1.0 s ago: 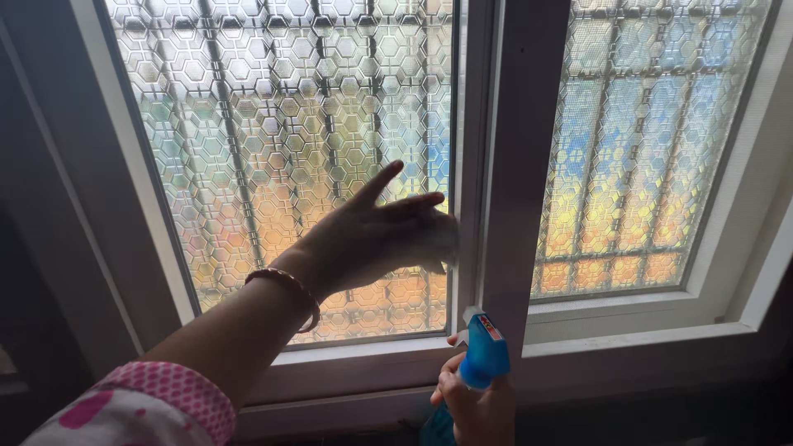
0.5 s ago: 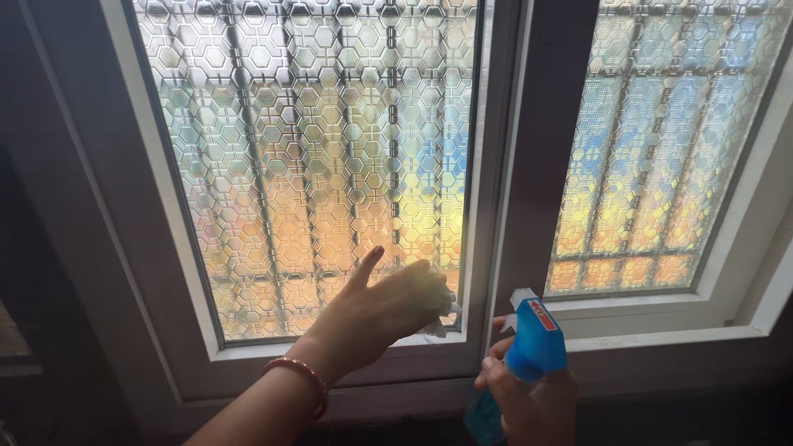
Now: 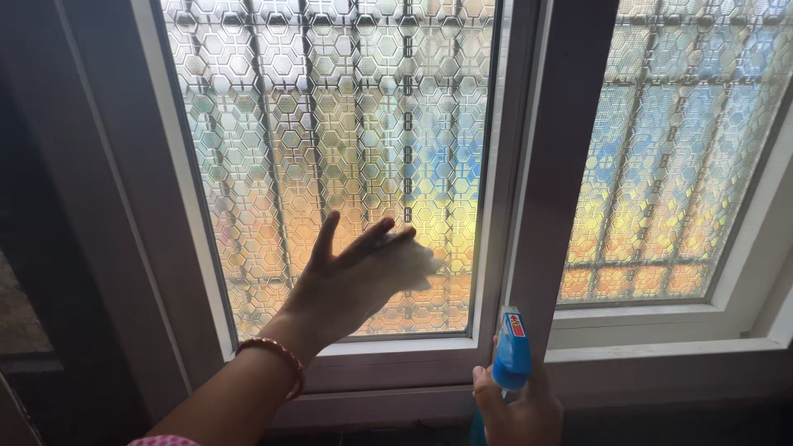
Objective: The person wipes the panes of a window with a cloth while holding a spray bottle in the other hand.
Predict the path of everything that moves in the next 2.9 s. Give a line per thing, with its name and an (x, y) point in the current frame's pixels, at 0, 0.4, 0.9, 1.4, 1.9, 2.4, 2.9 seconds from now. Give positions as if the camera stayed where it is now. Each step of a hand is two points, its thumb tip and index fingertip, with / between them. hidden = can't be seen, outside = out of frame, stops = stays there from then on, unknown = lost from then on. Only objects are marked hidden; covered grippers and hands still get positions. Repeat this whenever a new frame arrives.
crumpled white cloth: (416, 264) (481, 72) (444, 330) (339, 347) (409, 339) (276, 235) (422, 274)
blue spray bottle: (507, 372) (501, 376) (498, 379) stops
left hand: (391, 276)/(432, 256) (456, 136)/(490, 83) (420, 337)/(445, 328) (333, 365)/(350, 339) (405, 380)/(412, 355) (325, 294)/(276, 242) (439, 333)/(449, 271)

